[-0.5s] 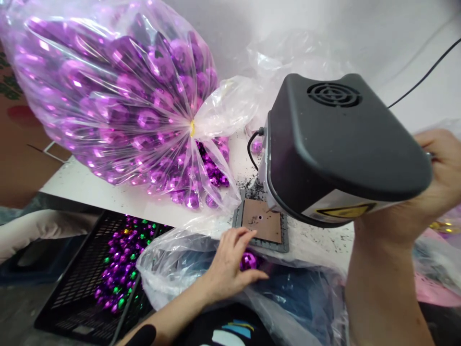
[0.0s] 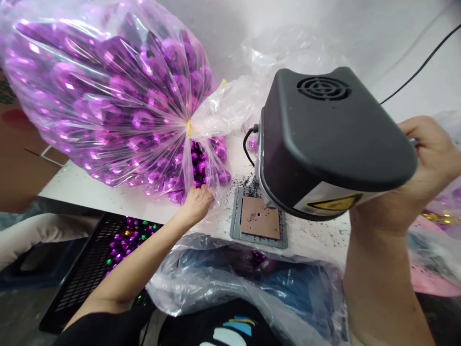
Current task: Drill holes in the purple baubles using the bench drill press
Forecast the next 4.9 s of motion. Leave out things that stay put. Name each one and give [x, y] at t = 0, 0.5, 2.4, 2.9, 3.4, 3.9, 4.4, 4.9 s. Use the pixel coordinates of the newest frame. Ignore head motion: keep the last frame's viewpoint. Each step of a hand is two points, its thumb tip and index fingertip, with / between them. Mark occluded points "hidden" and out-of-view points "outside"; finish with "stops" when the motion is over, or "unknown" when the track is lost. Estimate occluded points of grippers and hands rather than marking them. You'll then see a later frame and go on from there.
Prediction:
purple faceted bauble: hidden [243, 216] [261, 215] [261, 215] [262, 214] [245, 265] hidden hidden
purple faceted bauble: hidden hidden hidden hidden hidden hidden [211, 186] [254, 210]
left hand: [206, 197]/[211, 193] [241, 221]/[244, 199] [272, 222]/[266, 208] [272, 221]/[264, 208] [271, 220]/[266, 207] [230, 216]/[234, 203] [218, 190]/[215, 176] [261, 216]/[258, 205]

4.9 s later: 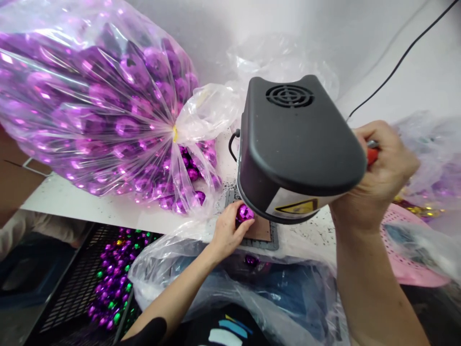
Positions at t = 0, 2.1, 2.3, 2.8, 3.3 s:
red drill press feed handle: [372, 154] hidden [387, 163] [380, 158] [379, 159]
purple faceted bauble: [245, 213] [251, 220] [247, 257] hidden hidden
left hand: [251, 219]/[249, 209] [259, 227]/[255, 213] [249, 264]/[254, 242] [212, 183]/[217, 177] [208, 193]/[206, 178]
right hand: [337, 134]/[337, 155] [369, 180]/[341, 188] [361, 139]/[339, 161] [355, 143]/[339, 161] [358, 137]/[341, 159]

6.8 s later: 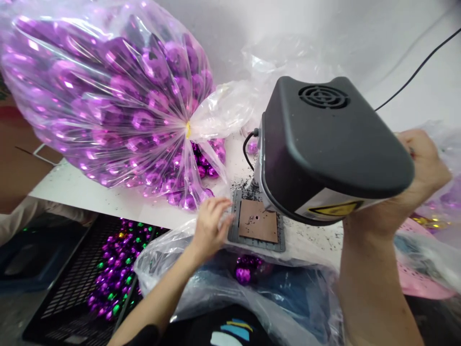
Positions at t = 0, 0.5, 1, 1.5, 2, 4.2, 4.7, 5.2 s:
purple faceted bauble: hidden hidden hidden [212, 194] [246, 214] [260, 217] [257, 268] hidden
large clear bag of purple baubles: [119, 104] [119, 104] [119, 104] [119, 104] [119, 104] [119, 104] [119, 104] [115, 91]

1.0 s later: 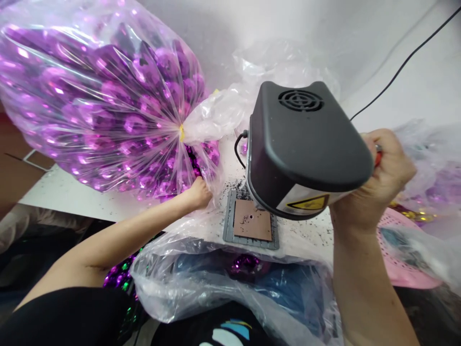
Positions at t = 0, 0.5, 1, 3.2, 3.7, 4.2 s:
purple faceted bauble: hidden [205, 195] [240, 213] [255, 216] [251, 266] hidden
large clear bag of purple baubles: [112, 104] [112, 104] [112, 104] [112, 104] [112, 104] [106, 96]
left hand: [206, 194]/[213, 193] [216, 208]/[211, 182] [247, 219]/[241, 203] [260, 223]/[257, 208] [257, 279]/[258, 240] [138, 179]/[117, 175]

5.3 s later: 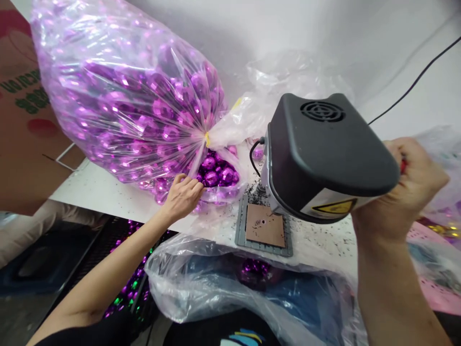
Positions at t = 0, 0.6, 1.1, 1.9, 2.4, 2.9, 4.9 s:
red drill press feed handle: [403, 163] [407, 167] [403, 167] [407, 166] [408, 166] [407, 166] [344, 256]
purple faceted bauble: hidden [221, 184] [252, 218] [264, 219] [258, 213] [267, 222] [266, 222]
large clear bag of purple baubles: [135, 101] [164, 115] stops
left hand: [206, 188]/[204, 191] [219, 192]/[224, 178] [251, 212]/[253, 210] [268, 225]/[267, 214] [257, 213]/[257, 205] [272, 227]/[271, 215] [277, 228]/[273, 214]
right hand: [378, 148]/[370, 171] [380, 146]/[367, 168] [388, 142]/[372, 172] [389, 142]/[369, 170] [390, 142]/[372, 172] [394, 143]/[369, 171] [319, 247]/[324, 236]

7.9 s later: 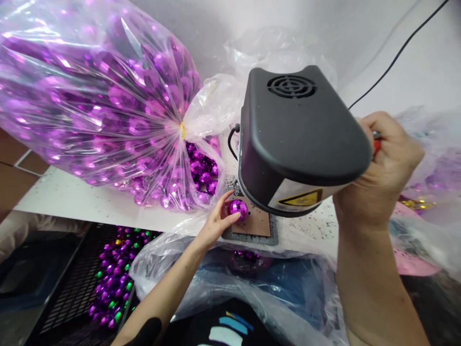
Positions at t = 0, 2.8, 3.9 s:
red drill press feed handle: [376, 143] [367, 206] [381, 145]
purple faceted bauble: [238, 210] [252, 212] hidden
left hand: [241, 213]/[237, 197] [262, 217]/[257, 204] [223, 191]/[222, 181]
right hand: [346, 123]/[344, 150] [348, 192]/[334, 190] [350, 125]/[341, 151]

